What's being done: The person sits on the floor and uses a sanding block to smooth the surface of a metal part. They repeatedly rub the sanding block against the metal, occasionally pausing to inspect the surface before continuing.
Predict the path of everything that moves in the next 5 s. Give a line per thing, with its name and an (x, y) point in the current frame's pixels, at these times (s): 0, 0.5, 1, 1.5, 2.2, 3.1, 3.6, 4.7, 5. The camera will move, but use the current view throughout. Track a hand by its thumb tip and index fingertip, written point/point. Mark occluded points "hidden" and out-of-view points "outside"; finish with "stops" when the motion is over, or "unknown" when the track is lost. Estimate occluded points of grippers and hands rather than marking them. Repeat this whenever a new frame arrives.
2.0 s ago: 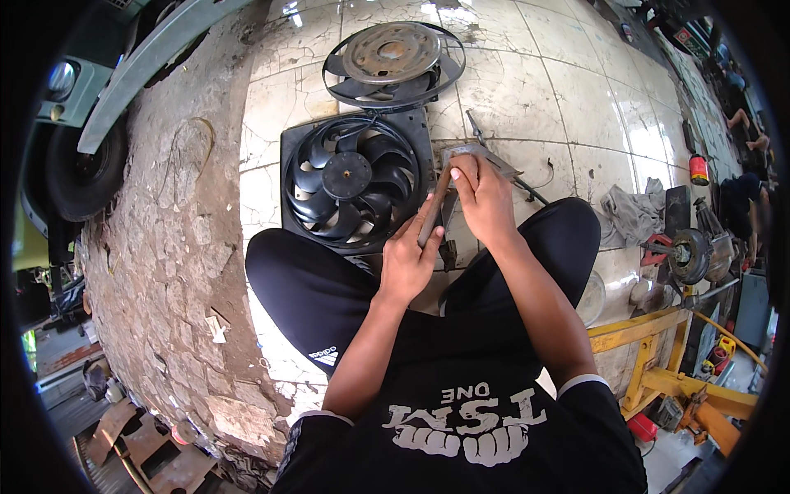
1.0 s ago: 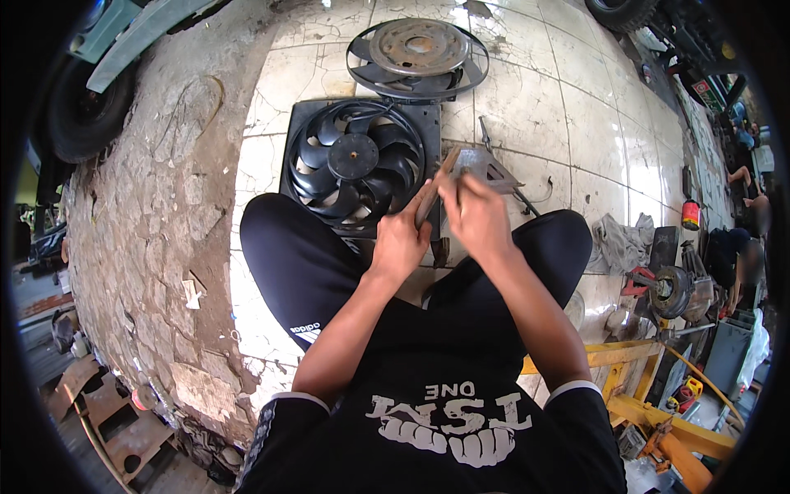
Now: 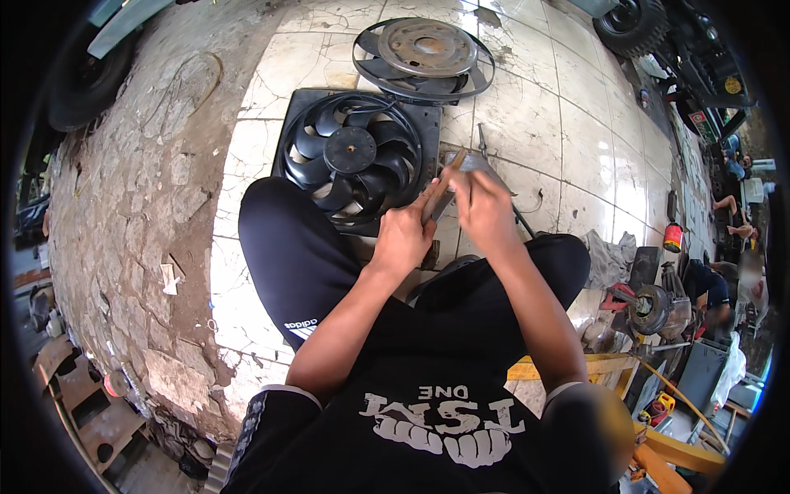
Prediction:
small brown sanding block: (454, 177) (450, 189) (442, 194) (439, 185) (456, 156) (462, 166) (463, 164) (464, 171) (453, 169)
left hand: (425, 223)/(433, 179) (422, 222)/(432, 177) (414, 223)/(422, 180) (412, 219)/(420, 180) (412, 214)/(411, 183) (412, 222)/(416, 187) stops
right hand: (450, 186)/(446, 176) (453, 190)/(445, 175) (444, 193)/(436, 177) (445, 184)/(437, 168) (447, 171)/(443, 158) (451, 181)/(447, 167) (455, 175)/(451, 168) (456, 178)/(451, 165) (447, 181)/(443, 170)

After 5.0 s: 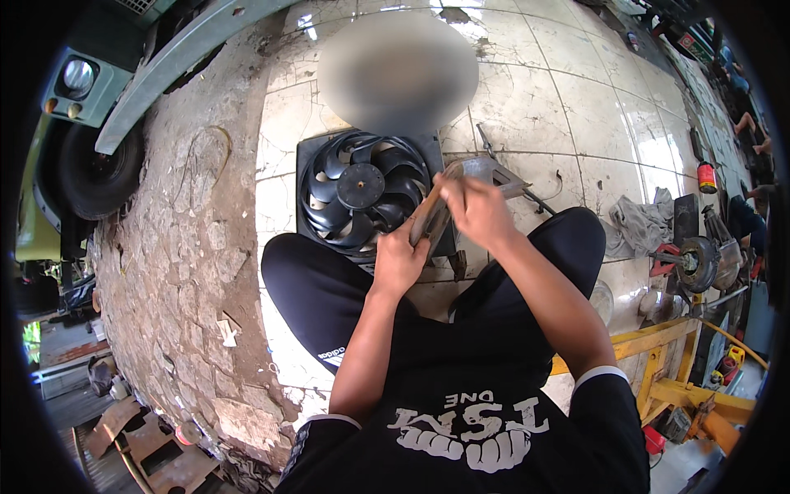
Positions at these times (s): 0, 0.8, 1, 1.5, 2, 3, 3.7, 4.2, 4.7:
small brown sanding block: (446, 183) (424, 205) (432, 189) (435, 180) (427, 191) (416, 216) (445, 184) (445, 178) (432, 205)
right hand: (443, 196)/(437, 186) (434, 205)/(427, 195) (432, 201)/(424, 187) (432, 200)/(419, 182) (432, 208)/(416, 190) (423, 215)/(413, 205) (438, 200)/(429, 185) (442, 192)/(432, 181) (435, 211)/(426, 198)

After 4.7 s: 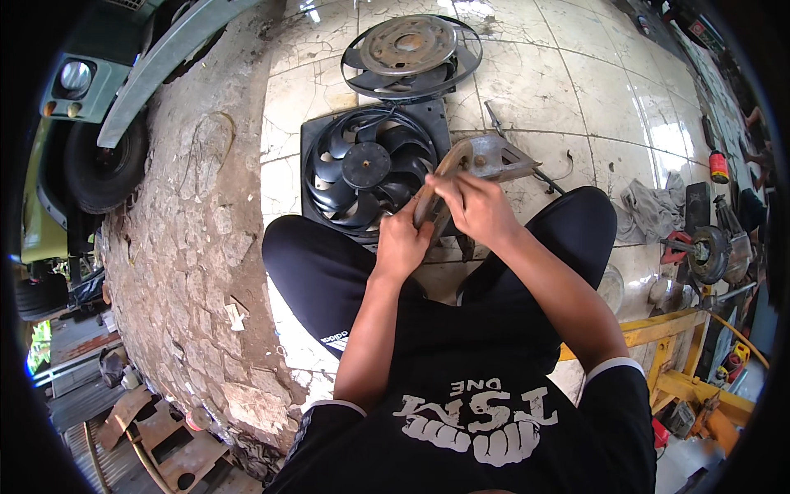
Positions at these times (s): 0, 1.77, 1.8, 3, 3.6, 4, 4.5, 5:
small brown sanding block: (438, 182) (453, 164) (443, 178) (456, 155) (456, 151) (429, 189) (429, 185) (447, 157)
right hand: (441, 188)/(431, 175) (450, 175)/(447, 162) (447, 182)/(443, 170) (452, 168)/(447, 160) (448, 164)/(445, 157) (436, 186)/(432, 176) (436, 182)/(430, 174) (446, 166)/(440, 159)

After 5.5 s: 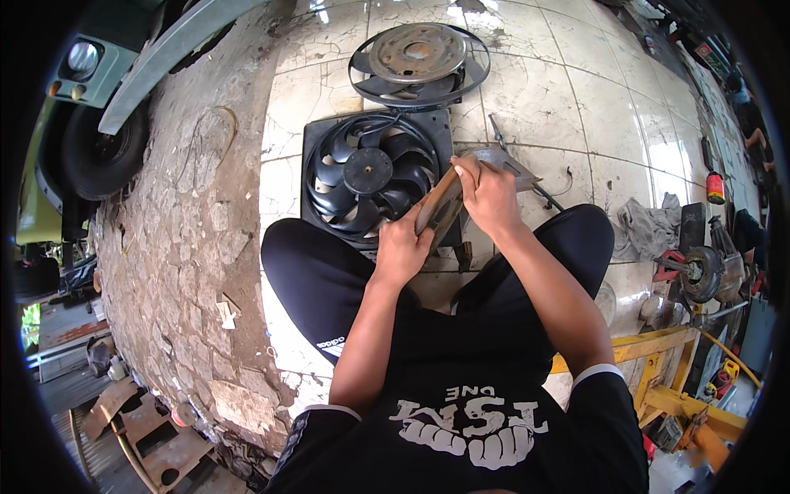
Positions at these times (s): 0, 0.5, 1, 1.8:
small brown sanding block: (464, 165) (456, 169) (443, 190) (496, 160)
right hand: (454, 174)/(448, 165) (450, 184)/(442, 174) (449, 191)/(441, 179) (496, 152)/(491, 149)

